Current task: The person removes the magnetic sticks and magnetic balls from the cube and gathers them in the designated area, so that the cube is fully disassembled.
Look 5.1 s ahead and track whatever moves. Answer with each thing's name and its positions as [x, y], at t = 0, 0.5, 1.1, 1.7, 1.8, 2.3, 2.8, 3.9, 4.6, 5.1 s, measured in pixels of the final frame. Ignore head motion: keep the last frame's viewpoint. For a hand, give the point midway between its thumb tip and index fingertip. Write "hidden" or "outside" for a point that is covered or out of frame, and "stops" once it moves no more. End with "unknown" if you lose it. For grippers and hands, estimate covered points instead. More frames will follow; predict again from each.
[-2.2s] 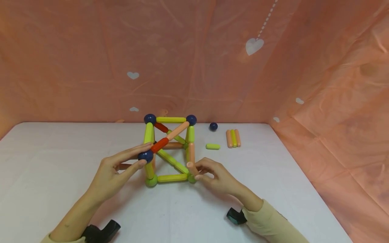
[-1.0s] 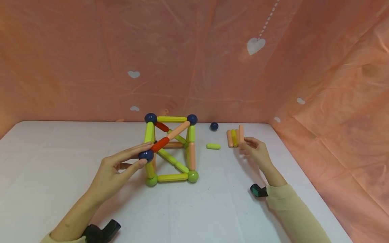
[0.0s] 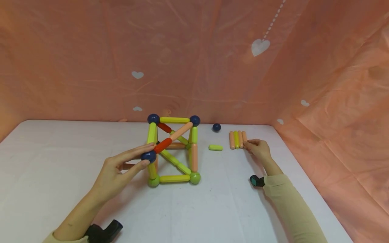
dark blue magnetic ball: [149, 157] [149, 157] [149, 157] [149, 157] [149, 157] [148, 156] [148, 156] [149, 157] [149, 160] [150, 167]
left hand: [148, 155] [148, 155] [148, 154] [148, 154] [147, 155] [147, 157] [145, 158] [147, 121] [154, 118] [141, 125]
right hand: [244, 142] [244, 135] [220, 137] [207, 141] [204, 142] [190, 144] [176, 145] [160, 155] [150, 162] [150, 169]

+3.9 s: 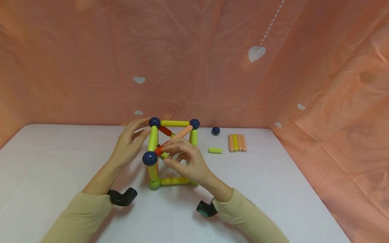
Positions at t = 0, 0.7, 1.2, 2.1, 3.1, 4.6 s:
dark blue magnetic ball: [150, 159] [150, 161] [152, 168] [152, 169] [151, 169] [159, 170]
long lime green magnetic stick: [153, 138] [153, 138] [153, 138] [149, 146] [148, 146] [151, 148]
left hand: [149, 124] [155, 121] [143, 128] [147, 140] stops
right hand: [161, 157] [152, 164] [152, 170] [146, 170] [147, 170] [156, 172]

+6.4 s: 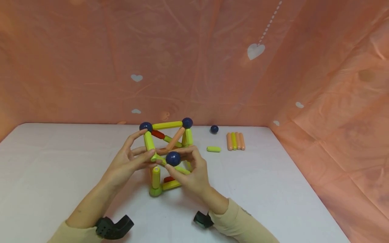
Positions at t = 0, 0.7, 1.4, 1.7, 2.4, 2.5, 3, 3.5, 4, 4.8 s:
dark blue magnetic ball: [173, 159] [216, 143] [227, 137] [225, 134] [224, 130] stops
right hand: [170, 160] [213, 144] [225, 138] [222, 133] [222, 129] [223, 128] [211, 141] [180, 168] [166, 178] [163, 179]

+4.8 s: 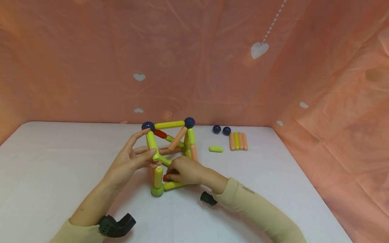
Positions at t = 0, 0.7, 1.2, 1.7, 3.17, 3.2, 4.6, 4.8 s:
short red magnetic stick: [170, 178] [171, 172] [199, 159] [215, 154] [218, 161] stops
right hand: [165, 178] [168, 173] [197, 161] [212, 155] [188, 143] [186, 144] [176, 137] [185, 132]

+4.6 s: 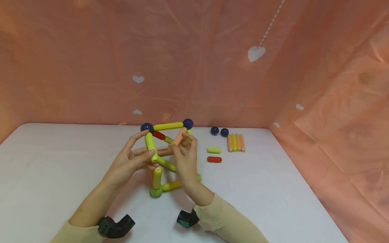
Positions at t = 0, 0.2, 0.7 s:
long peach magnetic stick: [178, 139] [182, 138] [195, 138]
right hand: [175, 138] [183, 133] [189, 129]

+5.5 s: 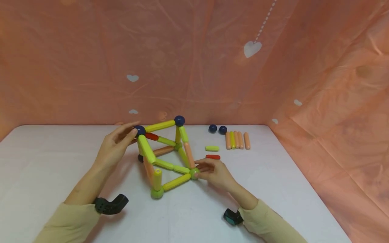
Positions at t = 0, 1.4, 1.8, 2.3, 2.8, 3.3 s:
long lime green magnetic stick: [147, 148] [147, 148] [147, 148] [171, 161] [171, 161] [189, 150]
left hand: [136, 126] [142, 163] stops
right hand: [192, 170] [185, 145] [186, 139] [174, 162] [174, 161] [190, 151]

